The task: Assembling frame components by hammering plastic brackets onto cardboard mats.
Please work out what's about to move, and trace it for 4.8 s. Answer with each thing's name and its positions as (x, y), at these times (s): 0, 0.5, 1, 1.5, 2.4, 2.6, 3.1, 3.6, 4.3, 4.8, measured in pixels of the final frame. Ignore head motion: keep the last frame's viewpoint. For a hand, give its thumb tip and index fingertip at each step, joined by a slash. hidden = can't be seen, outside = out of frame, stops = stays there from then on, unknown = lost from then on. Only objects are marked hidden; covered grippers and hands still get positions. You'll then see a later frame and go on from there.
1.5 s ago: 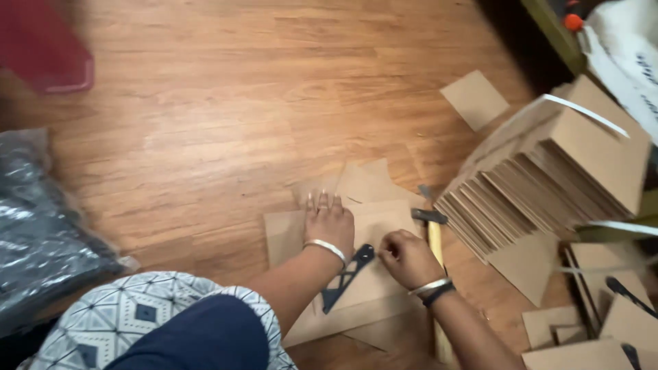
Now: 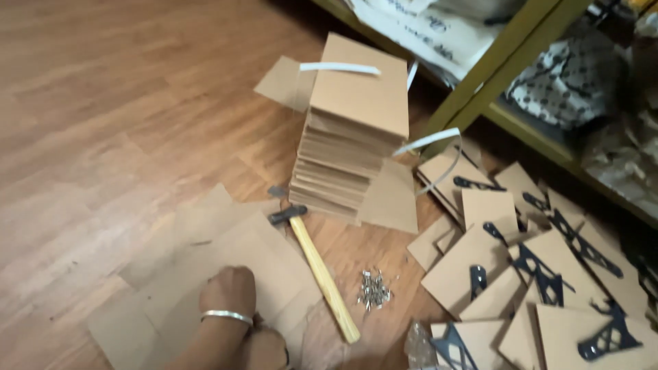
black plastic bracket: (222, 304) (222, 304) (222, 304) (222, 304) (211, 340) (210, 342) (225, 337) (218, 349) (223, 351) (212, 346)
brown cardboard mat: (211, 293) (238, 257) (238, 257) (199, 323) (199, 325) (197, 329) (170, 365) (155, 352) (158, 356) (154, 353)
brown cardboard backing sheet: (242, 288) (242, 288) (242, 288) (242, 288) (242, 288) (242, 288) (256, 321) (251, 331) stops
left hand: (241, 281)/(239, 284) (259, 271)/(255, 266) (265, 295)/(254, 271) (193, 307)/(157, 288) (204, 308)/(169, 285) (205, 308)/(171, 282) (217, 287)/(166, 270) (217, 292)/(181, 269) stops

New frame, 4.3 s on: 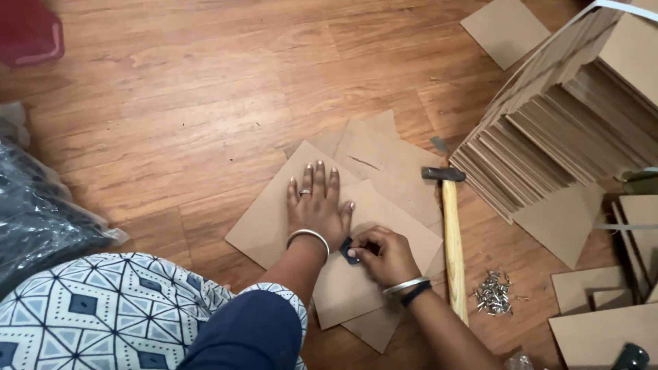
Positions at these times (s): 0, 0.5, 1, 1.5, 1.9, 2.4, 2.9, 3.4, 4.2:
black plastic bracket: (349, 251) (343, 241) (341, 242) (344, 241) (348, 241) (338, 253) (336, 254) (357, 271) (345, 256)
brown cardboard mat: (306, 221) (304, 216) (301, 217) (298, 215) (300, 213) (317, 243) (344, 231) (344, 245) (334, 230)
brown cardboard backing sheet: (365, 254) (365, 254) (365, 254) (365, 254) (365, 254) (349, 255) (336, 234) (341, 242) (331, 244)
left hand: (351, 203)/(333, 168) (351, 201)/(333, 166) (350, 201)/(331, 167) (351, 202)/(332, 166) (354, 200)/(336, 168) (340, 256)/(336, 234) (332, 220)/(312, 219) (345, 245)/(318, 186) (345, 235)/(338, 179)
right hand: (357, 250)/(360, 244) (346, 250)/(357, 248) (349, 249)/(355, 251) (347, 252)/(363, 256) (502, 244)/(516, 246) (544, 320)/(542, 328) (490, 311)/(505, 312) (502, 304)/(506, 300) (360, 215)/(358, 217)

